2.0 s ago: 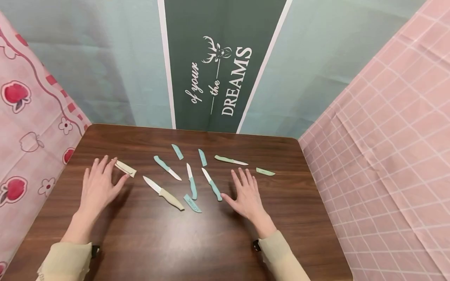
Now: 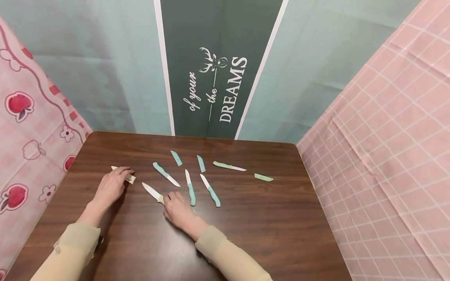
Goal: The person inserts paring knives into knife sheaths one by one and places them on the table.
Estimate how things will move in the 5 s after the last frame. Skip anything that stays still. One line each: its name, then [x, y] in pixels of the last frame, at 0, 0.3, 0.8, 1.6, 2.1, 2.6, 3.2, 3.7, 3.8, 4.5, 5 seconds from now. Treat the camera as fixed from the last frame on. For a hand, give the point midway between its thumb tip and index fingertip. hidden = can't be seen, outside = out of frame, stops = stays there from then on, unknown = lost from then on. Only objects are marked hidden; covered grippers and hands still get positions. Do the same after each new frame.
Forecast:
cream-handled paring knife: [162, 199] [162, 199] [162, 199] [162, 199] [161, 197] [163, 195] [174, 181] [188, 172] [190, 171] [194, 170] [195, 170]
cream knife sheath: [124, 175] [124, 175] [124, 175] [124, 175] [126, 174] [125, 174] [130, 165] [139, 161] [142, 160] [149, 161] [150, 161]
left hand: [127, 178] [127, 177] [127, 178] [127, 177] [129, 176] [129, 176] [135, 167] [144, 162] [147, 161] [153, 162] [155, 162]
right hand: [167, 208] [169, 206] [169, 206] [168, 206] [169, 203] [172, 199] [180, 184] [193, 174] [196, 173] [200, 172] [200, 172]

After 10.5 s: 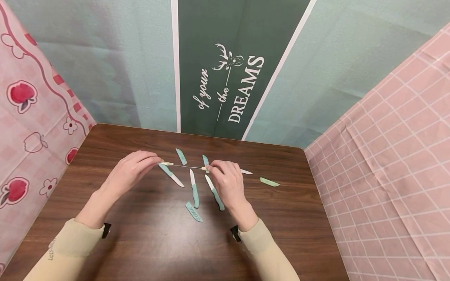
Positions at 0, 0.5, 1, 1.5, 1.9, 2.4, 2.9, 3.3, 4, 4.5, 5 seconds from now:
cream knife sheath: [160, 162] [160, 162] [162, 164] [160, 164] [160, 165] [159, 166] [158, 167] [157, 168] [161, 169] [165, 169] [169, 170]
left hand: [160, 165] [161, 165] [163, 166] [165, 166] [165, 167] [164, 167] [167, 170] [168, 170] [172, 171] [177, 171] [180, 172]
right hand: [211, 170] [211, 169] [210, 170] [208, 169] [208, 170] [209, 171] [207, 173] [207, 172] [202, 172] stops

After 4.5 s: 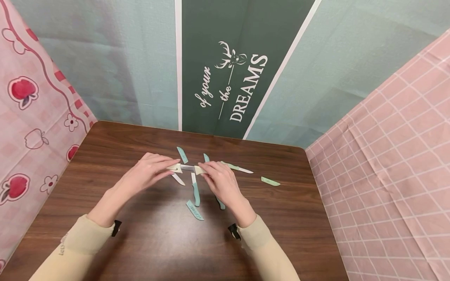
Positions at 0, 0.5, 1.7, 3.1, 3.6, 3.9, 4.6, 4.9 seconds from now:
cream-handled paring knife: [198, 169] [197, 170] [196, 171] [171, 185] [164, 189] [161, 192] [157, 194] [157, 194]
cream knife sheath: [167, 168] [171, 168] [177, 170] [156, 171] [150, 176] [148, 177] [144, 181] [144, 181]
left hand: [179, 169] [182, 170] [191, 174] [167, 181] [162, 187] [159, 189] [154, 190] [154, 191]
right hand: [202, 171] [203, 171] [201, 172] [179, 191] [173, 198] [169, 200] [164, 204] [164, 204]

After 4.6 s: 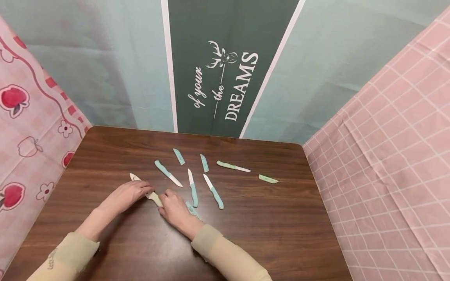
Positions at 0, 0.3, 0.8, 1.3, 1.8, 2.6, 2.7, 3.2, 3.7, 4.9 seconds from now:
cream knife sheath: [140, 183] [140, 184] [136, 183] [135, 182] [130, 180] stops
blue-handled paring knife: [168, 173] [168, 173] [168, 173] [168, 173] [168, 173] [168, 173] [168, 173] [164, 173] [160, 172] [152, 169]
blue knife sheath: [193, 211] [193, 211] [193, 211] [193, 211] [193, 211] [193, 211] [193, 211] [191, 206] [193, 200] [198, 192]
left hand: [151, 193] [150, 193] [146, 193] [146, 193] [144, 189] [166, 176] [167, 176] [168, 172] [165, 172] [154, 167]
right hand: [161, 206] [161, 206] [158, 207] [159, 205] [177, 197] [191, 210] [191, 211] [195, 208] [198, 203] [201, 192]

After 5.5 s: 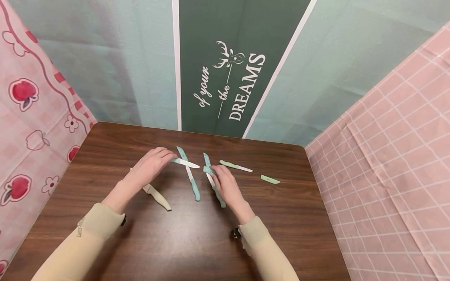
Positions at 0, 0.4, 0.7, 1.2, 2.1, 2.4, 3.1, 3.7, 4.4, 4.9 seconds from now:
blue-handled paring knife: [180, 161] [183, 159] [184, 158] [185, 158] [189, 159] [189, 159] [196, 164] [198, 164] [193, 168] [187, 171]
blue knife sheath: [212, 172] [215, 167] [215, 167] [215, 166] [215, 166] [214, 167] [210, 168] [209, 168] [204, 172] [198, 177]
left hand: [175, 160] [178, 158] [179, 157] [178, 157] [183, 160] [184, 161] [189, 163] [192, 165] [187, 167] [182, 169]
right hand: [214, 172] [217, 167] [217, 166] [217, 166] [216, 166] [215, 167] [211, 168] [210, 168] [206, 173] [200, 177]

